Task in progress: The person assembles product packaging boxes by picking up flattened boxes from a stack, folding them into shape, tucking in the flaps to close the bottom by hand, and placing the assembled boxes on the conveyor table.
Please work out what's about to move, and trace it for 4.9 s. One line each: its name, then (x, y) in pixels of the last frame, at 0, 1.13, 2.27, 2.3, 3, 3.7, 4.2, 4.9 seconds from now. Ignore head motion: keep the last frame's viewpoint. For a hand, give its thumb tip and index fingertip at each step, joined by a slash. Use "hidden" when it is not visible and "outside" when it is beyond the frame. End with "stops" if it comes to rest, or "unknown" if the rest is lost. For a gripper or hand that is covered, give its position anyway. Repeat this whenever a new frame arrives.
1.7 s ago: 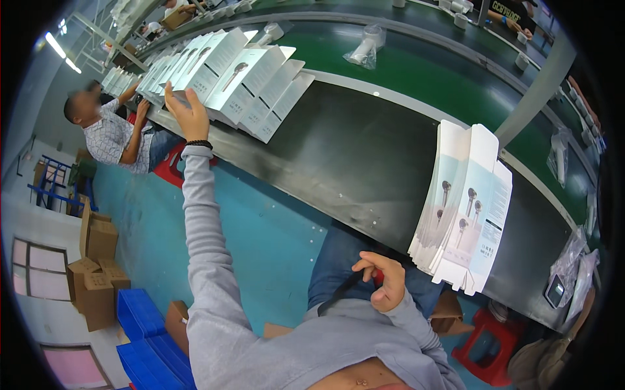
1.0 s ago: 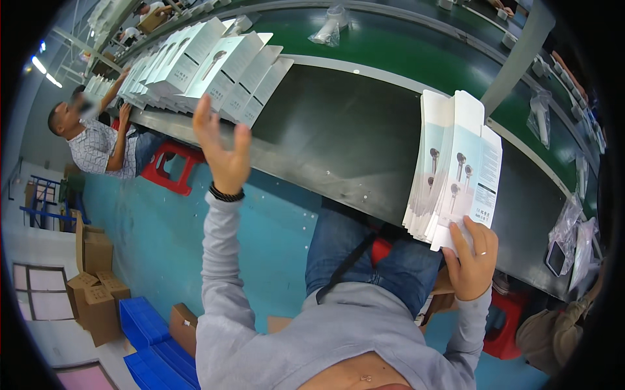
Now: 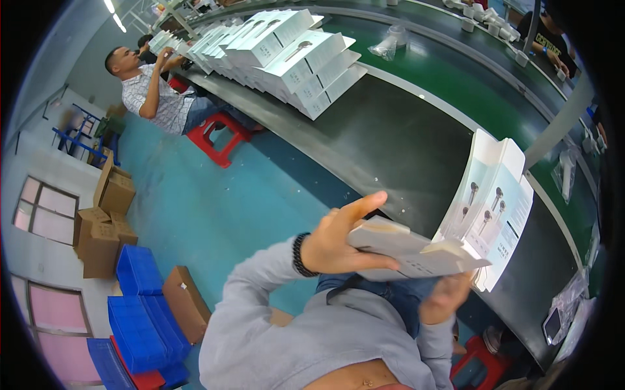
white and teal product box: (410, 253) (393, 225) (369, 227) (364, 227) (297, 34) (294, 40) stops
white and teal product box: (498, 210) (498, 210) (498, 210) (498, 210) (498, 210) (497, 234) (394, 248) (374, 242)
left hand: (386, 265)/(384, 200) (375, 267)/(394, 221) (370, 261)/(397, 208) (359, 259)/(388, 209) (277, 56)/(254, 44) (413, 256)/(431, 213) (381, 264)/(407, 262) (352, 259)/(374, 195)
right hand: (431, 283)/(443, 259) (369, 257)/(405, 210) (353, 257)/(388, 205) (352, 259)/(385, 206) (383, 280)/(397, 247) (463, 302)/(479, 285) (429, 286)/(436, 267) (381, 260)/(391, 236)

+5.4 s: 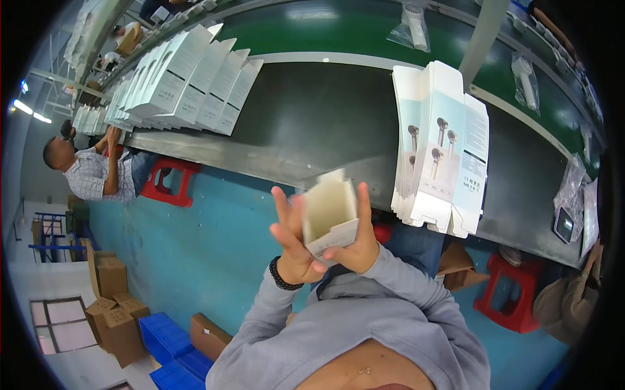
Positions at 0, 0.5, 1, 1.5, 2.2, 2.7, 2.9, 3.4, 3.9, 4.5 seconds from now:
white and teal product box: (330, 219) (331, 220) (336, 217) (319, 224) (273, 239) (105, 83) (128, 78) stops
white and teal product box: (449, 148) (449, 148) (449, 148) (449, 148) (449, 148) (449, 148) (449, 148) (449, 148) (450, 149) (336, 229)
left hand: (323, 269)/(257, 220) (332, 227)/(303, 195) (331, 221)/(304, 209) (351, 271)/(301, 227) (254, 265)/(250, 212) (98, 109)/(87, 110) (115, 95)/(105, 98) (114, 102)/(95, 112) (245, 159)/(211, 128) (355, 271)/(361, 256)
right hand: (319, 260)/(362, 182) (344, 229)/(350, 190) (358, 220)/(356, 193) (329, 221)/(326, 203) (309, 265)/(309, 200) (327, 237)/(328, 202) (331, 234)/(331, 206) (360, 293)/(347, 255) (443, 237)/(452, 210) (416, 250)/(415, 240)

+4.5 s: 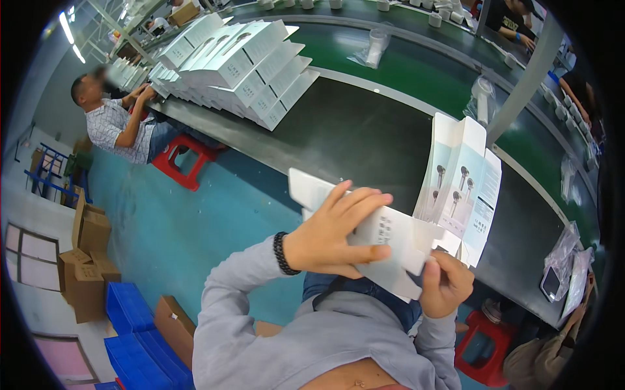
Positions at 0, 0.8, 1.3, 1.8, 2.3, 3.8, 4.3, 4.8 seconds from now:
white and teal product box: (366, 232) (355, 227) (355, 220) (367, 232) (371, 224) (180, 38) (200, 40) (205, 38)
left hand: (372, 274)/(396, 248) (335, 290)/(359, 231) (354, 271)/(334, 193) (362, 234)/(359, 207) (365, 232)/(371, 205) (156, 62)/(126, 60) (188, 55)/(156, 57) (344, 172)/(312, 107)
right hand: (429, 264)/(429, 255) (379, 232)/(381, 203) (348, 247)/(381, 190) (385, 239)/(389, 216) (392, 230)/(388, 223) (393, 315)/(404, 228) (415, 301)/(438, 249) (460, 269)/(469, 247)

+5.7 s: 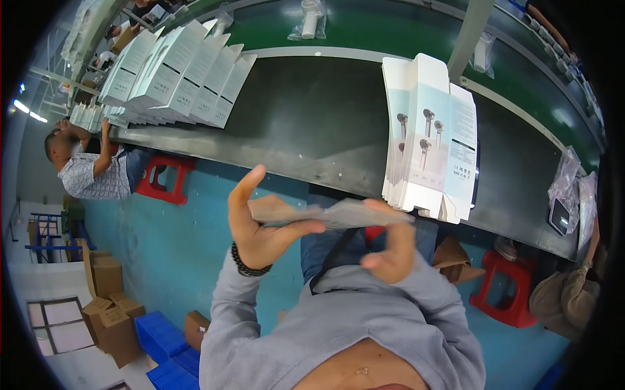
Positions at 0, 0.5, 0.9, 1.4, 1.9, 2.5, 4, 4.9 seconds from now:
white and teal product box: (327, 214) (296, 207) (333, 200) (332, 217) (326, 220) (251, 227) (136, 65) (136, 65)
white and teal product box: (437, 136) (437, 136) (437, 136) (437, 136) (437, 136) (437, 136) (438, 144) (328, 236)
left hand: (321, 228)/(273, 176) (299, 255)/(308, 181) (343, 260)/(300, 195) (330, 224)/(315, 203) (354, 263)/(302, 227) (246, 257)/(240, 189) (232, 122)/(162, 96) (312, 241)/(281, 195)
right hand: (360, 245)/(366, 204) (332, 219)/(347, 178) (321, 245)/(349, 177) (352, 230)/(352, 189) (331, 220)/(327, 197) (312, 260)/(319, 193) (426, 237)/(427, 212) (366, 244)/(368, 212)

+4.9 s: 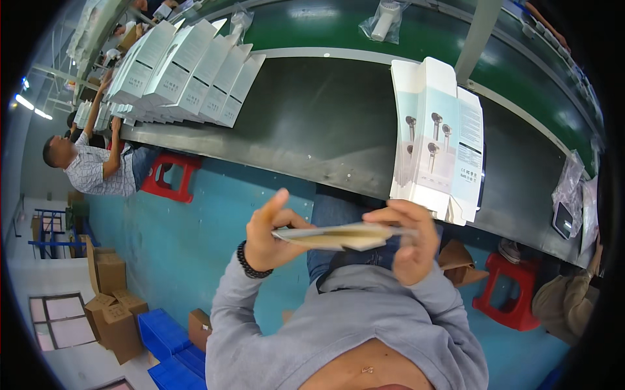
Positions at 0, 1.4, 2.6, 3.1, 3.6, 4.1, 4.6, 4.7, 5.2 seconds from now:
white and teal product box: (340, 236) (350, 211) (345, 210) (257, 210) (152, 56) stops
white and teal product box: (444, 141) (444, 141) (444, 141) (444, 141) (444, 141) (444, 137) (391, 173) (378, 184) (344, 230)
left hand: (323, 241)/(295, 195) (351, 226)/(323, 192) (369, 268)/(324, 196) (228, 254)/(216, 181) (140, 75)/(123, 78) (161, 76)/(127, 76) (382, 231)/(412, 260) (372, 227)/(412, 241) (335, 231)/(301, 184)
right hand: (377, 245)/(379, 214) (364, 225)/(373, 187) (369, 223)/(360, 177) (373, 276)/(354, 185) (425, 310)/(384, 230) (426, 221)/(444, 182) (472, 275)/(455, 248) (446, 261)/(430, 254) (377, 271)/(382, 207)

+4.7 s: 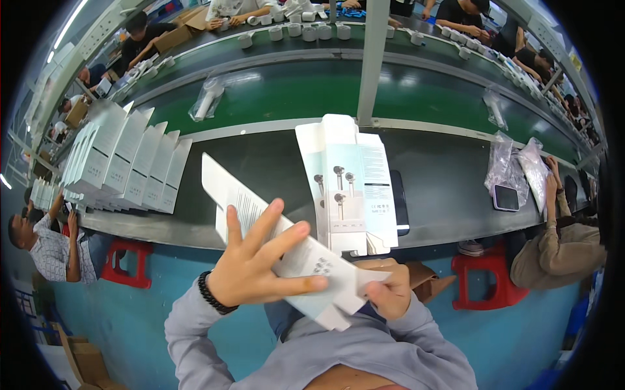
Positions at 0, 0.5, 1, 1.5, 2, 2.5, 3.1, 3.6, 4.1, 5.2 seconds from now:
white and teal product box: (288, 244) (273, 285) (252, 279) (270, 260) (269, 276) (260, 268) (248, 269) (176, 201) (180, 181) (165, 185)
white and teal product box: (353, 185) (353, 185) (353, 185) (353, 185) (353, 185) (353, 185) (353, 185) (353, 185) (352, 181) (295, 286)
left hand: (302, 278)/(332, 281) (270, 289)/(231, 257) (249, 319)/(245, 235) (303, 306)/(258, 262) (283, 280)/(260, 267) (310, 312)/(249, 274) (284, 313)/(235, 268) (174, 241)/(148, 226) (186, 207)/(158, 208) (279, 299)/(254, 270)
right hand: (369, 288)/(355, 286) (317, 313)/(307, 259) (282, 282)/(284, 247) (278, 290)/(284, 234) (299, 285)/(296, 250) (281, 271)/(277, 264) (273, 304)/(270, 245) (332, 274)/(337, 230) (348, 261)/(345, 230) (341, 287)/(324, 252)

